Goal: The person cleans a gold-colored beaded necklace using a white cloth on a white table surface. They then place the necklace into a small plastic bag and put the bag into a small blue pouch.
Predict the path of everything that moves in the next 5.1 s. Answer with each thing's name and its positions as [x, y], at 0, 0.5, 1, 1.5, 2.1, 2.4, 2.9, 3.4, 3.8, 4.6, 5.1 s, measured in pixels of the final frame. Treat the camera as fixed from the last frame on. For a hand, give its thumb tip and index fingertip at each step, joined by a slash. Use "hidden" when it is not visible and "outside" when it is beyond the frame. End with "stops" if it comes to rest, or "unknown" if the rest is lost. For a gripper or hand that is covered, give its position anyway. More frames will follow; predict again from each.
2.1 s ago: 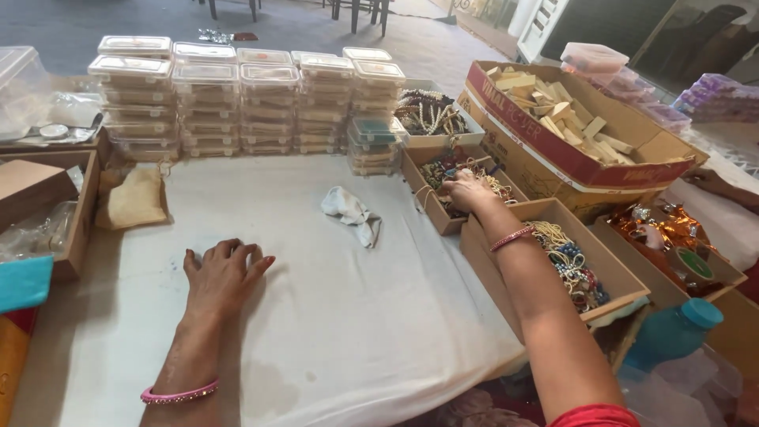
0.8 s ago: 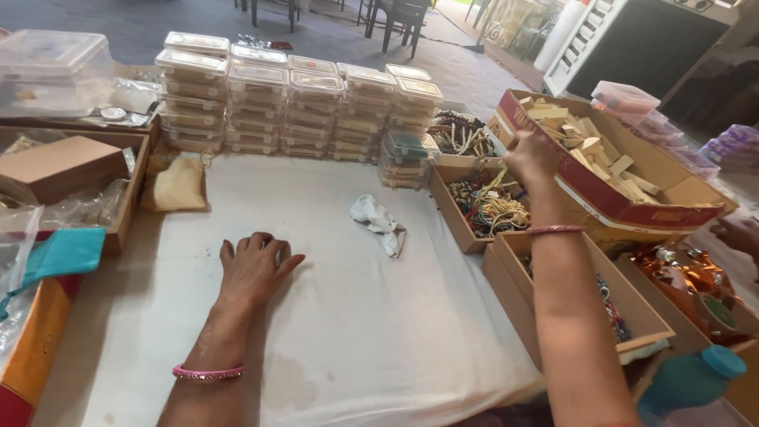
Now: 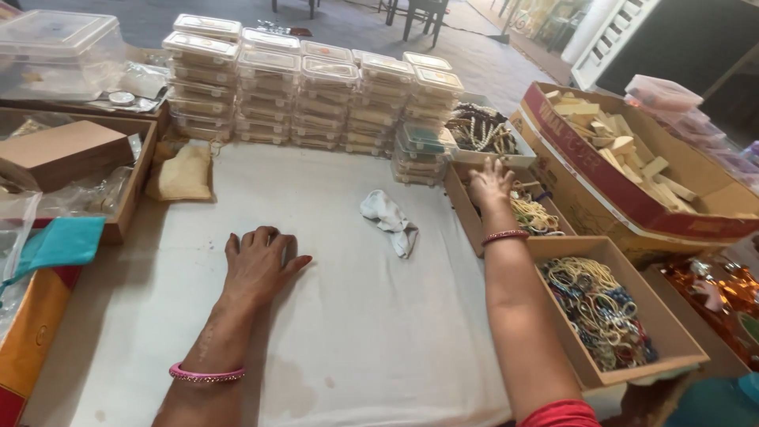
gold beaded necklace: [507, 186] [503, 186] [526, 145] [337, 248] [326, 244] [349, 239] [327, 242] [331, 242] [379, 235] [344, 253] [373, 235]
small white cloth: [390, 221] [390, 221] [390, 221] [390, 221] [363, 203] [298, 243] [365, 213] [359, 218] [320, 225] [334, 227] [310, 232]
left hand: [308, 261]/[290, 244] [306, 262]/[292, 242] [304, 261]/[292, 241] [258, 224]/[255, 222] [282, 255]/[279, 247] [277, 251]/[272, 245] [288, 249]/[282, 243] [292, 255]/[296, 256] [323, 261]/[327, 254] [325, 268]/[329, 262] [289, 254]/[287, 249]
right hand: [483, 187]/[472, 177] [508, 168]/[516, 170] [554, 89]/[549, 97] [396, 184]/[408, 180] [377, 208]/[375, 202] [310, 260]/[284, 258] [379, 227]/[373, 219] [374, 234]/[360, 225] [340, 240]/[322, 230] [352, 240]/[339, 233] [329, 247]/[309, 236]

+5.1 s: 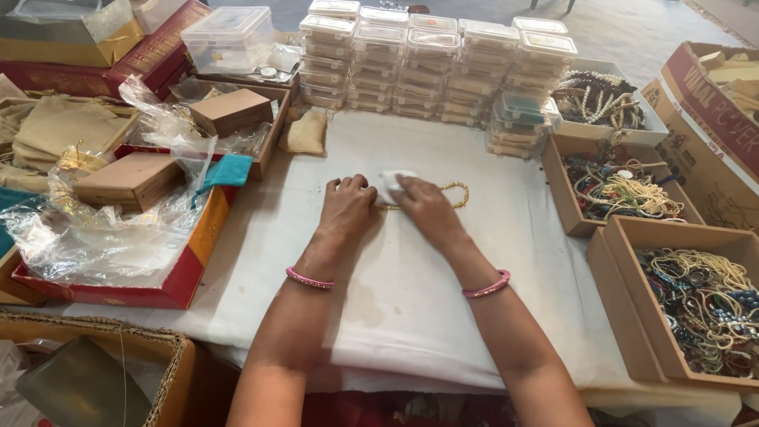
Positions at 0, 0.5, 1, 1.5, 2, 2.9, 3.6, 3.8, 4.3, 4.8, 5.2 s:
gold beaded necklace: [451, 193] [415, 199] [409, 201] [443, 198] [419, 203] [463, 201] [461, 198] [458, 199] [450, 200] [406, 200] [385, 202]
small white cloth: [393, 184] [449, 175] [428, 183] [381, 195] [456, 170] [399, 186] [403, 180] [397, 198] [385, 189] [446, 186] [400, 190]
left hand: [373, 202]/[371, 198] [376, 207]/[372, 206] [376, 208]/[373, 209] [379, 208]/[374, 208] [377, 206]/[374, 206] [373, 204]/[369, 201] [372, 202]/[365, 203] [367, 202]/[360, 202] [368, 197]/[361, 196] [363, 198]/[352, 197] [361, 199]/[350, 203]
right hand: [408, 200]/[391, 189] [454, 191]/[448, 179] [443, 195]/[429, 184] [400, 207]/[381, 193] [470, 189]/[462, 170] [423, 198]/[400, 187] [405, 193]/[405, 181] [414, 207]/[403, 203] [401, 206]/[390, 191] [454, 190]/[452, 186] [406, 201]/[402, 194]

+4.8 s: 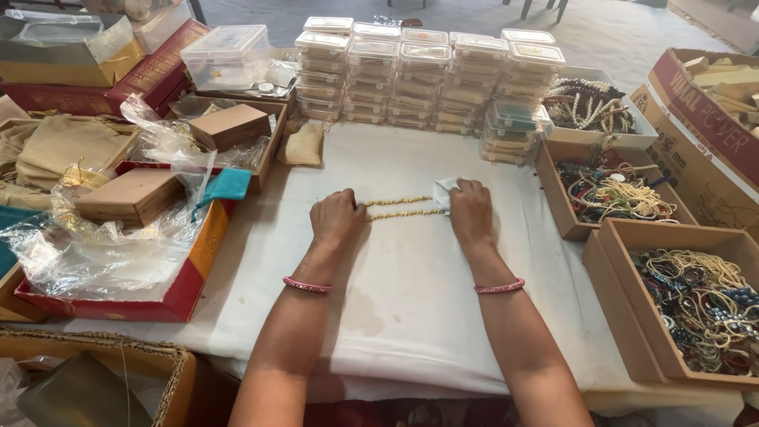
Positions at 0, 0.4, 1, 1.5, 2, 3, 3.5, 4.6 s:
gold beaded necklace: [406, 208] [385, 210] [439, 199] [404, 205] [414, 208] [402, 202] [453, 192] [416, 199]
small white cloth: [445, 192] [400, 198] [379, 207] [442, 190] [442, 188] [411, 178] [405, 195] [439, 187]
left hand: [363, 206]/[352, 206] [361, 207]/[351, 212] [365, 210]/[351, 209] [378, 214]/[363, 207] [390, 226]/[385, 218] [385, 216]/[382, 206] [386, 216]/[389, 202] [412, 222]/[401, 203]
right hand: [453, 196]/[451, 193] [405, 208]/[402, 202] [400, 209]/[386, 201] [459, 199]/[454, 195] [447, 200]/[444, 195] [428, 190]/[420, 182] [408, 214]/[412, 205] [444, 194]/[447, 190]

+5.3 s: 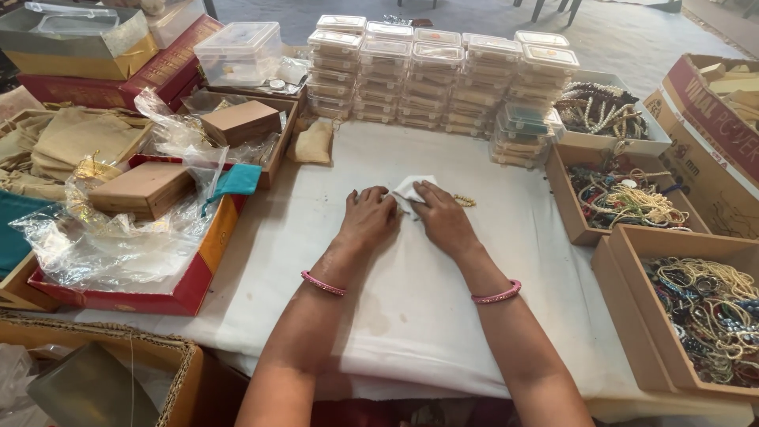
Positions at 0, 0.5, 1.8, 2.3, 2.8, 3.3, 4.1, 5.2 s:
gold beaded necklace: [463, 200] [422, 213] [407, 207] [395, 203] [389, 207] [399, 206] [448, 201] [409, 202]
small white cloth: [410, 192] [438, 180] [449, 188] [434, 196] [409, 193] [426, 181] [389, 199] [434, 192]
left hand: [397, 213]/[392, 206] [403, 220]/[406, 213] [362, 205]/[361, 202] [353, 201]/[350, 197] [361, 203]/[356, 203] [363, 196]/[355, 200] [365, 204]/[357, 203] [384, 207]/[382, 212]
right hand: [419, 210]/[412, 202] [452, 195]/[440, 183] [454, 203]/[450, 198] [444, 206]/[437, 204] [414, 212]/[405, 206] [434, 195]/[425, 186] [403, 211]/[395, 200] [445, 208]/[431, 197]

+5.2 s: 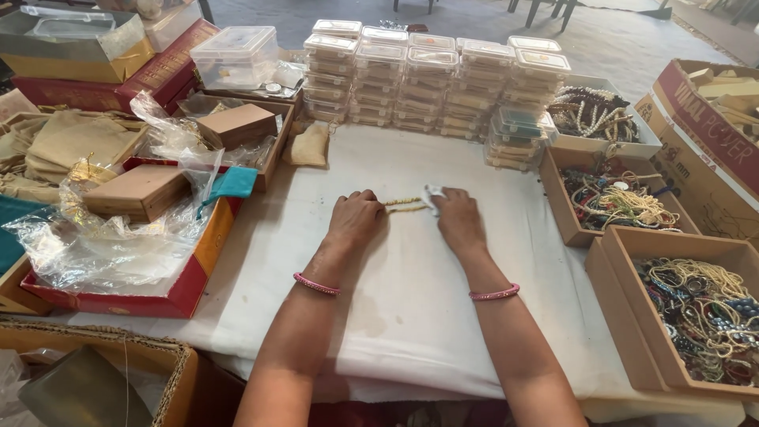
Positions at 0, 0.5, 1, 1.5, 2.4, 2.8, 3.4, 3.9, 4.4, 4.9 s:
gold beaded necklace: [407, 205] [453, 202] [412, 209] [410, 212] [412, 210] [402, 213] [453, 207] [420, 213] [412, 212] [453, 209]
small white cloth: [432, 196] [402, 202] [444, 191] [433, 197] [448, 197] [416, 196] [402, 197] [449, 176] [434, 196] [398, 201]
right hand: [443, 212]/[429, 200] [418, 209]/[401, 196] [458, 206]/[453, 194] [442, 207]/[431, 196] [453, 209]/[450, 200] [424, 209]/[417, 198] [414, 210]/[400, 199] [459, 196]/[450, 181] [444, 206]/[437, 197] [413, 215]/[399, 204]

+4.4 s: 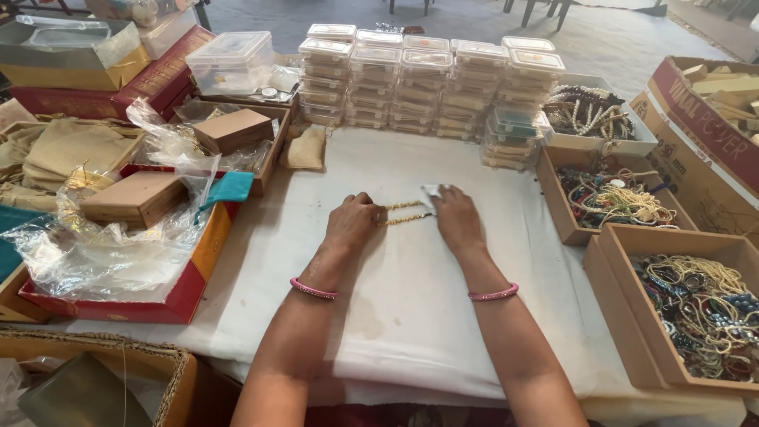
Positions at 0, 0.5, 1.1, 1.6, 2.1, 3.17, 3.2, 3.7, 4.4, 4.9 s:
gold beaded necklace: [408, 212] [449, 209] [411, 216] [407, 217] [395, 220] [402, 217] [402, 217] [391, 220] [377, 220] [398, 215]
small white cloth: [429, 196] [394, 202] [432, 187] [427, 199] [406, 202] [428, 198] [430, 198] [401, 206] [392, 207] [410, 204]
left hand: [377, 216]/[384, 213] [380, 220]/[383, 218] [381, 218]/[381, 212] [379, 216]/[380, 214] [380, 219]/[376, 213] [369, 216]/[370, 214] [368, 215]/[369, 213] [375, 219]/[376, 214] [358, 214]/[361, 205] [383, 220]/[382, 216]
right hand: [440, 205]/[433, 197] [409, 215]/[395, 204] [447, 203]/[435, 191] [439, 211]/[429, 199] [424, 212]/[407, 204] [437, 209]/[428, 200] [438, 209]/[431, 200] [416, 217]/[403, 210] [407, 220]/[396, 211] [421, 213]/[413, 204]

